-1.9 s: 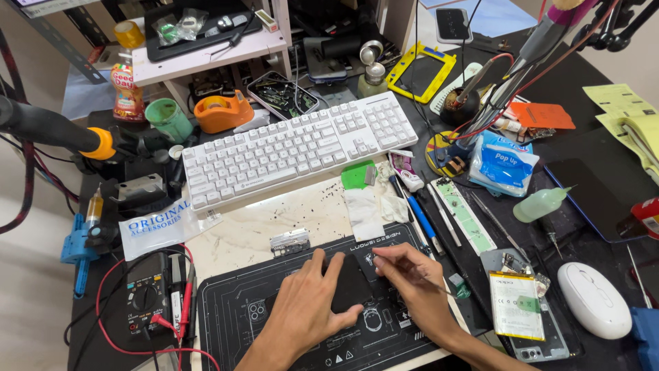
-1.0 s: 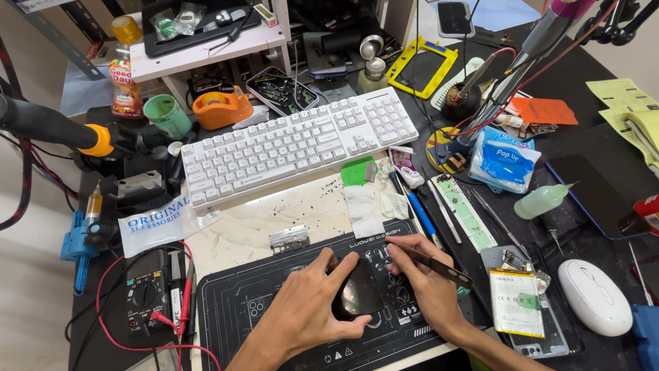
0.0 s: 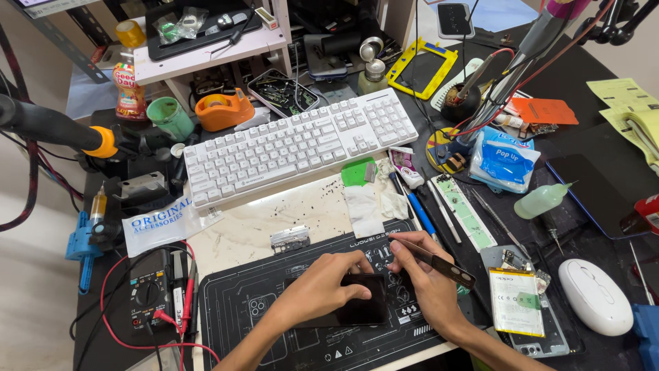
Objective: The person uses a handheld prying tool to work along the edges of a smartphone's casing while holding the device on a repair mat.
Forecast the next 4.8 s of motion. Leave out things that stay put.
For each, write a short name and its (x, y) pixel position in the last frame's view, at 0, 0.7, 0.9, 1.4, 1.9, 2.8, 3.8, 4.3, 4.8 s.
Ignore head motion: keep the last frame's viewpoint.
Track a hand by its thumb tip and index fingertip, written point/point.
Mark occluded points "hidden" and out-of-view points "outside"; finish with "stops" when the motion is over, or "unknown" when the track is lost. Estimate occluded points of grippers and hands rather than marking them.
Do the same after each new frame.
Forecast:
flat metal prying tool with black label: (433, 263) (432, 260) (433, 259) (433, 260) (431, 258) (416, 263) (414, 269) stops
left hand: (371, 295)/(365, 276) (363, 298)/(375, 272) (367, 301)/(380, 282) (361, 295)/(377, 275) (363, 334)/(359, 283) (376, 333)/(355, 287) (377, 331)/(356, 287) (376, 331)/(347, 272) (375, 331)/(348, 271)
right hand: (395, 246)/(389, 238) (394, 249)/(389, 239) (394, 248)/(390, 239) (393, 248)/(389, 238) (392, 252)/(386, 244) (383, 277)/(383, 275) stops

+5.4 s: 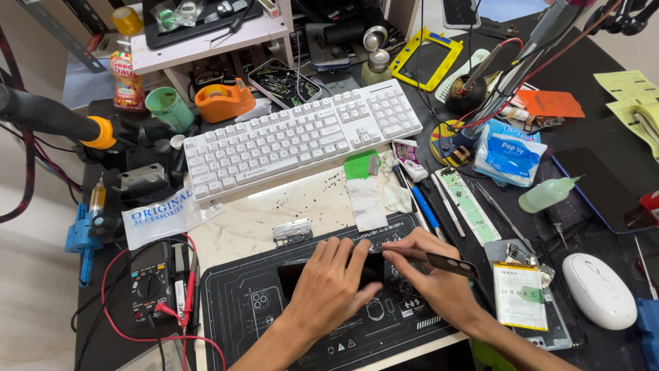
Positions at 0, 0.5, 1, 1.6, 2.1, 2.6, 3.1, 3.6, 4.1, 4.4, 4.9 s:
flat metal prying tool with black label: (432, 260) (429, 264) (423, 278) (427, 271) (423, 276) (433, 268) (427, 270) stops
left hand: (377, 288)/(363, 242) (377, 265)/(363, 244) (377, 261)/(365, 237) stops

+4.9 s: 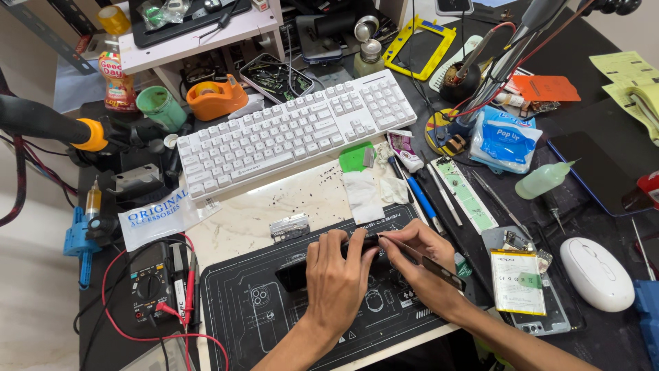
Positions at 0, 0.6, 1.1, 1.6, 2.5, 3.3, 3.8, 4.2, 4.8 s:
black smartphone: (327, 265) (326, 265) (326, 265) (327, 269) (328, 268) (327, 269) (326, 262) (329, 265) (338, 277)
flat metal prying tool with black label: (424, 262) (422, 265) (424, 264) (417, 266) (422, 263) (420, 263) (427, 252) (429, 243) (436, 236)
left hand: (373, 252)/(360, 231) (373, 252)/(360, 231) (374, 252)/(361, 231) (370, 249)/(359, 230) (366, 247)/(358, 233) (366, 247)/(358, 232) (368, 244)/(359, 224) (377, 283)/(364, 223) (383, 286)/(352, 235)
right hand: (386, 246)/(388, 240) (384, 248)/(385, 243) (384, 246)/(384, 240) (379, 246)/(381, 242) (381, 249)/(384, 248) (381, 254)/(384, 253) (384, 253)/(384, 249) (387, 253)/(384, 247) (393, 241)/(386, 236)

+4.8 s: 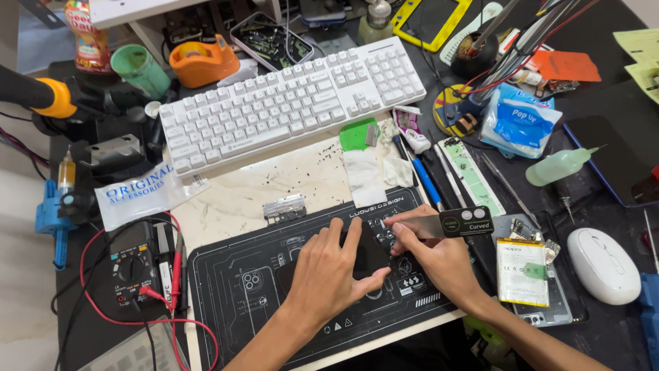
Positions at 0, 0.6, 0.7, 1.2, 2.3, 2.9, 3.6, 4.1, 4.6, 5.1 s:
flat metal prying tool with black label: (443, 224) (417, 235) (415, 236) (417, 239) (416, 239) (414, 242) (407, 240) (406, 235) (420, 238) (423, 241)
right hand: (397, 228)/(389, 222) (383, 237)/(378, 222) (381, 239)/(377, 223) (383, 240)/(377, 225) (382, 241)/(374, 224) (379, 239)/(378, 241) (375, 235)/(373, 238) (375, 233)/(373, 235) (382, 237)/(386, 236) (384, 233)/(384, 231)

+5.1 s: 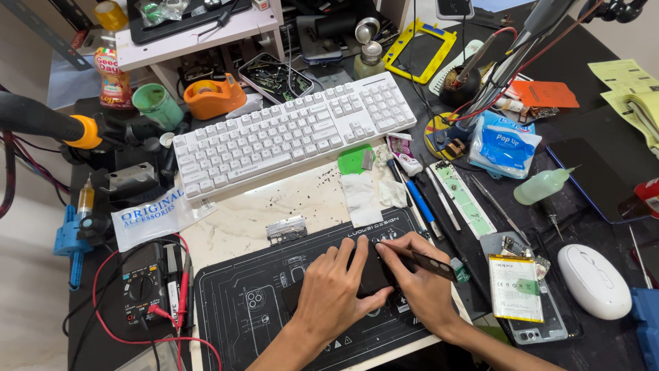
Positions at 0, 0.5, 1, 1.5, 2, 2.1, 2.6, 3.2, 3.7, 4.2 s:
flat metal prying tool with black label: (419, 260) (416, 260) (414, 259) (413, 257) (425, 246) (427, 245) (430, 251) (430, 243) hidden hidden
left hand: (385, 294)/(360, 239) (390, 293)/(361, 242) (389, 293)/(361, 241) (389, 294)/(361, 242) (386, 298)/(365, 239) (386, 297)/(366, 238) (381, 299)/(372, 236) (380, 318)/(381, 254) (374, 322)/(381, 257) (366, 324)/(367, 258)
right hand: (381, 253)/(381, 251) (381, 250)/(379, 246) (381, 250)/(378, 244) (380, 248)/(377, 243) (383, 249)/(386, 250) (384, 248)/(387, 250) (384, 248)/(389, 247) (392, 259)/(396, 258) (409, 342)/(391, 322) outside/(400, 356)

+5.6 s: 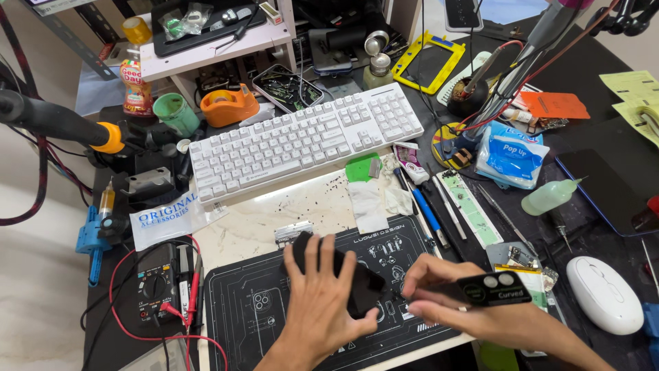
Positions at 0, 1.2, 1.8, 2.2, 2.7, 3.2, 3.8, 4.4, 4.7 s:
black smartphone: (337, 272) (350, 264) stops
flat metal prying tool with black label: (476, 291) (447, 272) (436, 251) (433, 257) (430, 261) (419, 270) (424, 270) (419, 269) (395, 254)
left hand: (373, 318)/(346, 256) (383, 309)/(354, 241) (388, 307)/(349, 233) (386, 307)/(347, 235) (383, 307)/(359, 243) (384, 307)/(357, 245) (384, 306)/(357, 244) (384, 306)/(343, 238) (382, 306)/(346, 244)
right hand: (408, 312)/(407, 296) (409, 270)/(406, 259) (403, 266)/(399, 258) (401, 267)/(402, 264) (396, 266)/(404, 272) (387, 264)/(390, 263) (393, 268)/(395, 266) (387, 264)/(394, 266) (367, 251)/(375, 252)

